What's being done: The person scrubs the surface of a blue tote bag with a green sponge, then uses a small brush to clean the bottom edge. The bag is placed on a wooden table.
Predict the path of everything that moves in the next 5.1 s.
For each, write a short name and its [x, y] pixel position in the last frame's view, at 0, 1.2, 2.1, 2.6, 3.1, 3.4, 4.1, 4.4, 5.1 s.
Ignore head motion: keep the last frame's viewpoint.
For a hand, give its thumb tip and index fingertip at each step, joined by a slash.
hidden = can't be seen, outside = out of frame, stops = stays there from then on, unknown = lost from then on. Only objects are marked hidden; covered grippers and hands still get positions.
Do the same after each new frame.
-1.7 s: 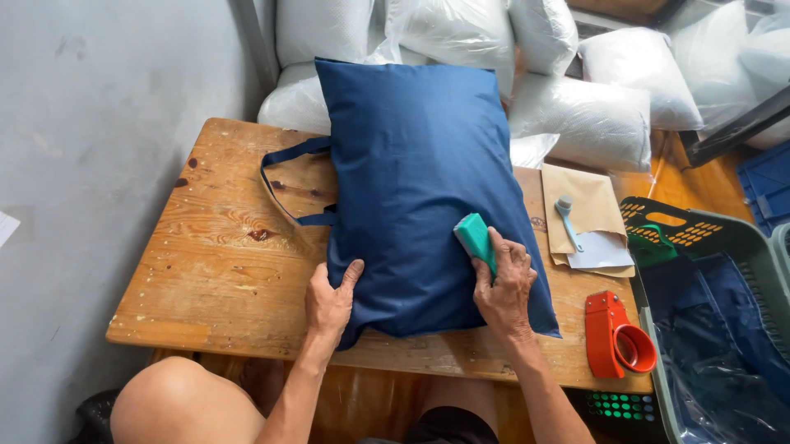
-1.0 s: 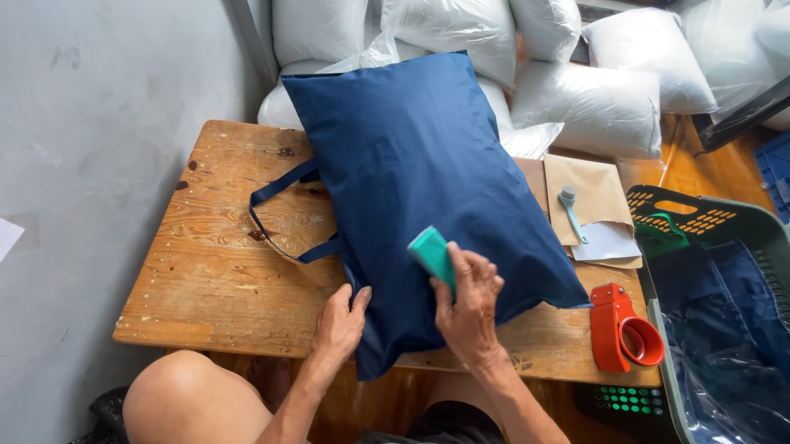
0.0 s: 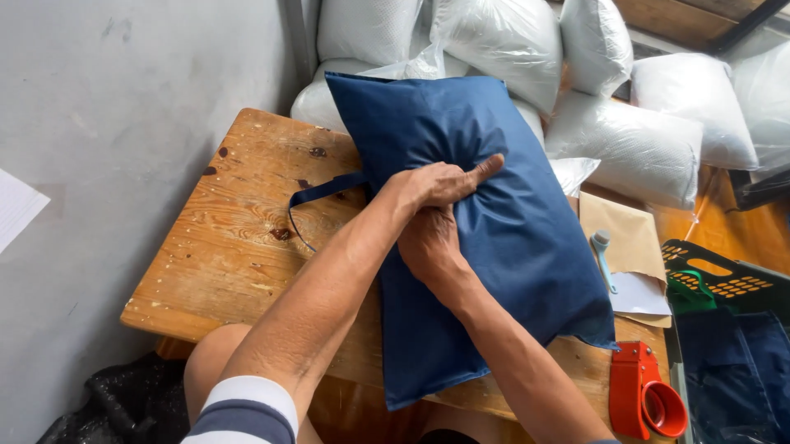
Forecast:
stuffed blue tote bag: [459, 228] [458, 211] [461, 215] [459, 215] [456, 216] [454, 217] [455, 219] [460, 231] [462, 236]
green scrub brush: hidden [393, 356] [498, 366] [487, 316] [401, 403] [459, 337] [468, 358] [486, 233] [487, 236]
left hand: [505, 154]/[459, 182] [457, 260]/[454, 198] [473, 283]/[487, 234] [467, 291]/[484, 236] [456, 296]/[476, 238] [461, 284]/[478, 238] [460, 275]/[477, 238] [463, 264]/[462, 240] [509, 435]/[471, 408]
right hand: [396, 219]/[397, 193] [403, 379]/[399, 344] [494, 382]/[511, 358] [483, 338]/[504, 303] [415, 425]/[407, 388] [459, 362]/[475, 321] [478, 388]/[482, 349] [478, 252]/[500, 224] [483, 254]/[501, 230]

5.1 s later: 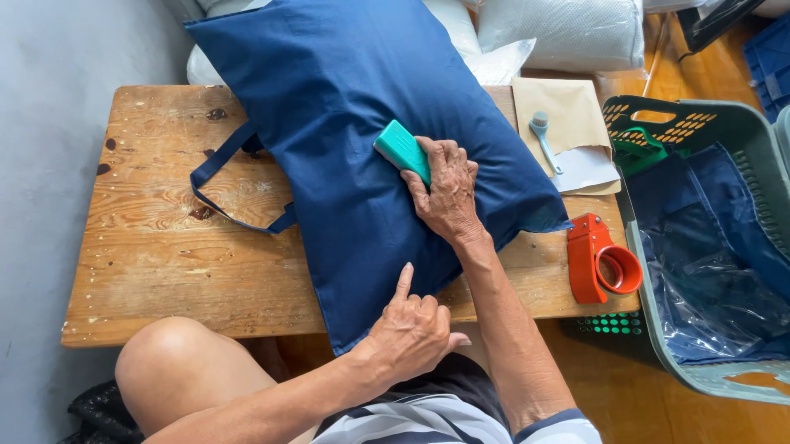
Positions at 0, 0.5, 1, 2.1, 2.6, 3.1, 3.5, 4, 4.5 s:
stuffed blue tote bag: [377, 158] [377, 158] [377, 158] [377, 158] [377, 149] [368, 143] [362, 158] [352, 150] [343, 146]
green scrub brush: [404, 152] [403, 152] [404, 153] [405, 153] [387, 352] [460, 201] [486, 161] [325, 182] [367, 194]
left hand: [469, 338]/[429, 325] [467, 337]/[430, 323] [466, 337]/[422, 321] [475, 364]/[440, 339] [351, 162]/[317, 132] [291, 184]/[297, 198] [317, 214]/[305, 232] [338, 123]/[341, 101] [354, 148]/[307, 78]
right hand: [405, 173]/[416, 141] [404, 173]/[415, 142] [405, 173]/[417, 142] [406, 173]/[418, 141] [394, 364]/[385, 334] [459, 215]/[470, 189] [489, 182]/[502, 148] [339, 200]/[332, 164] [367, 218]/[379, 172]

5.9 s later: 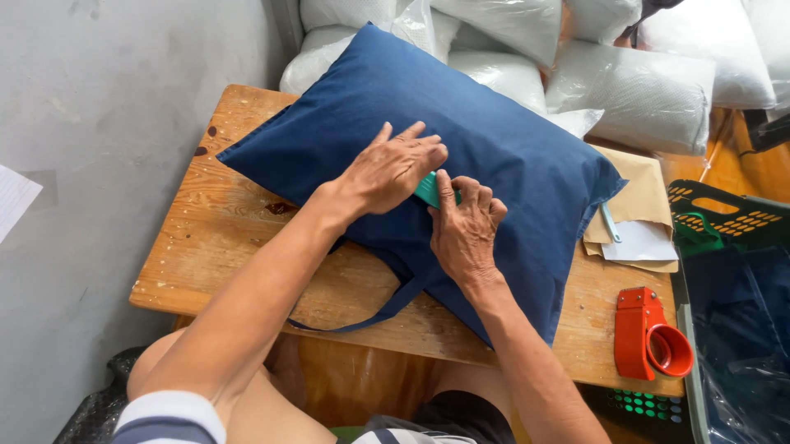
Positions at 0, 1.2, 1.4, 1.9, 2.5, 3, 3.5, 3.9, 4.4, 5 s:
stuffed blue tote bag: [434, 175] [421, 169] [420, 163] [417, 166] [423, 172] [431, 169] [425, 186] [423, 182] [423, 185] [418, 186]
green scrub brush: [433, 190] [453, 293] [462, 336] [484, 298] [543, 318] [537, 233] [440, 197] [414, 278] [379, 205] [363, 217]
left hand: [440, 155]/[447, 152] [447, 213]/[458, 164] [443, 212]/[455, 163] [453, 238]/[472, 176] [454, 232]/[469, 171] [315, 179]/[267, 183] [409, 168]/[416, 141] [401, 177]/[410, 146] [386, 134]/[399, 143] [374, 113]/[401, 144]
right hand: [431, 207]/[441, 171] [466, 310]/[456, 282] [482, 357]/[465, 325] [498, 311]/[481, 285] [547, 347]/[556, 300] [532, 248]/[555, 222] [446, 218]/[449, 185] [422, 298]/[415, 268] [381, 225]/[390, 196] [374, 237]/[371, 200]

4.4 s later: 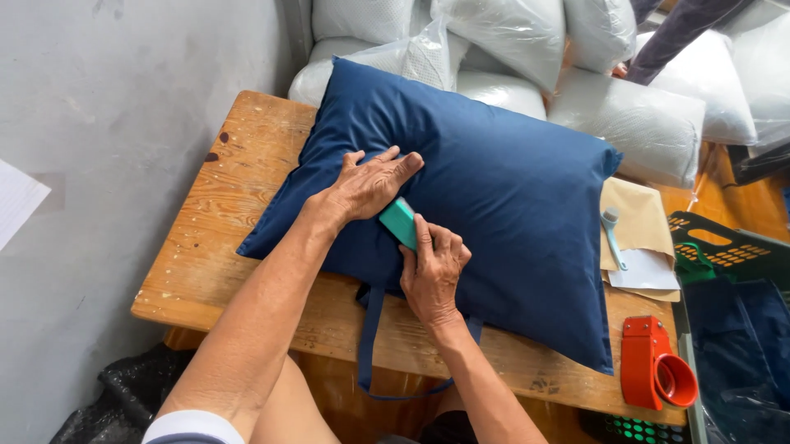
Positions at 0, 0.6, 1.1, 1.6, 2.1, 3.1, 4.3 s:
green scrub brush: [402, 224] [387, 237] [315, 295] [371, 192] [261, 281] [288, 210] [347, 187]
left hand: [418, 156]/[423, 163] [416, 137]/[428, 166] [410, 143]/[420, 161] [279, 216]/[274, 224] [275, 216]/[277, 221] [275, 229]/[282, 226] [253, 197]/[262, 214]
right hand: [402, 245]/[415, 216] [397, 258]/[396, 220] [318, 311]/[314, 287] [368, 214]/[381, 177] [272, 305]/[261, 266] [292, 232]/[296, 188] [349, 211]/[361, 165]

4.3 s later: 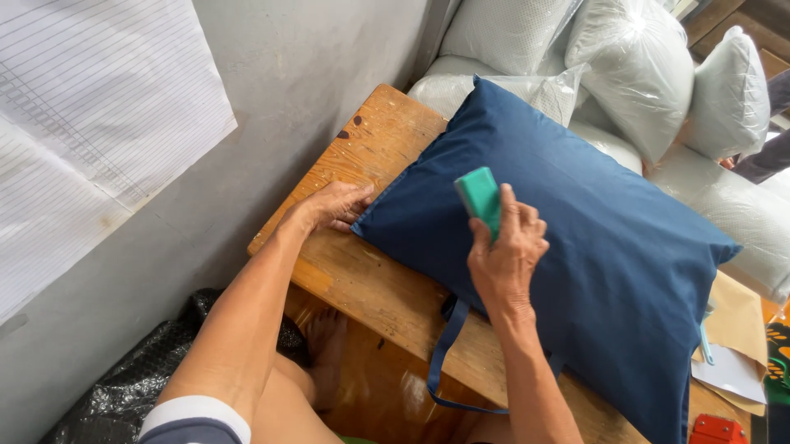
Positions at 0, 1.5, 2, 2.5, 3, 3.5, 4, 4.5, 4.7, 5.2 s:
stuffed blue tote bag: [549, 247] [550, 248] [541, 249] [542, 248] [547, 245] [558, 246] [559, 239] stops
green scrub brush: [483, 202] [483, 206] [428, 287] [374, 238] [498, 340] [515, 240] [454, 340] [548, 277] [517, 322] [597, 280]
left hand: [375, 185]/[371, 202] [398, 215]/[378, 214] [379, 207]/[368, 217] [362, 228]/[360, 223] [363, 229]/[355, 220] [552, 196]/[562, 193] [568, 186]/[558, 193] [579, 199]/[562, 198] [586, 207]/[562, 198] [592, 243]/[590, 197]
right hand: [473, 225]/[505, 186] [479, 225]/[501, 197] [431, 305]/[440, 276] [374, 261]/[372, 230] [500, 356]/[498, 322] [512, 253]/[530, 224] [464, 360]/[460, 331] [547, 294]/[563, 266] [525, 339]/[528, 313] [596, 299]/[613, 270]

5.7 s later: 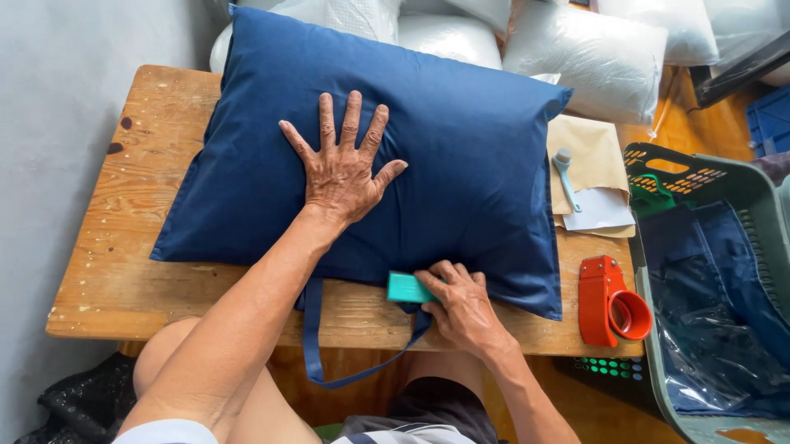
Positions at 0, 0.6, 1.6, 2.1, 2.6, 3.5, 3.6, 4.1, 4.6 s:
stuffed blue tote bag: [373, 158] [378, 160] [378, 159] [372, 163] [374, 168] [359, 172] [359, 172] [358, 178] [345, 172]
green scrub brush: [413, 289] [458, 227] [520, 299] [494, 268] [401, 296] [325, 256] [414, 183] [237, 150] [206, 184]
left hand: [403, 162]/[385, 107] [408, 163]/[386, 107] [412, 167]/[392, 105] [401, 154]/[386, 110] [383, 145]/[380, 112] [262, 82]/[253, 68] [206, 94]/[184, 89] [219, 148]/[234, 160] [216, 161]/[228, 174]
right hand: [423, 308]/[415, 278] [472, 237]/[462, 213] [547, 312]/[523, 286] [496, 290]/[501, 240] [414, 314]/[401, 281] [340, 280]/[332, 225] [409, 206]/[429, 160] [235, 180]/[248, 133] [233, 211]/[210, 165]

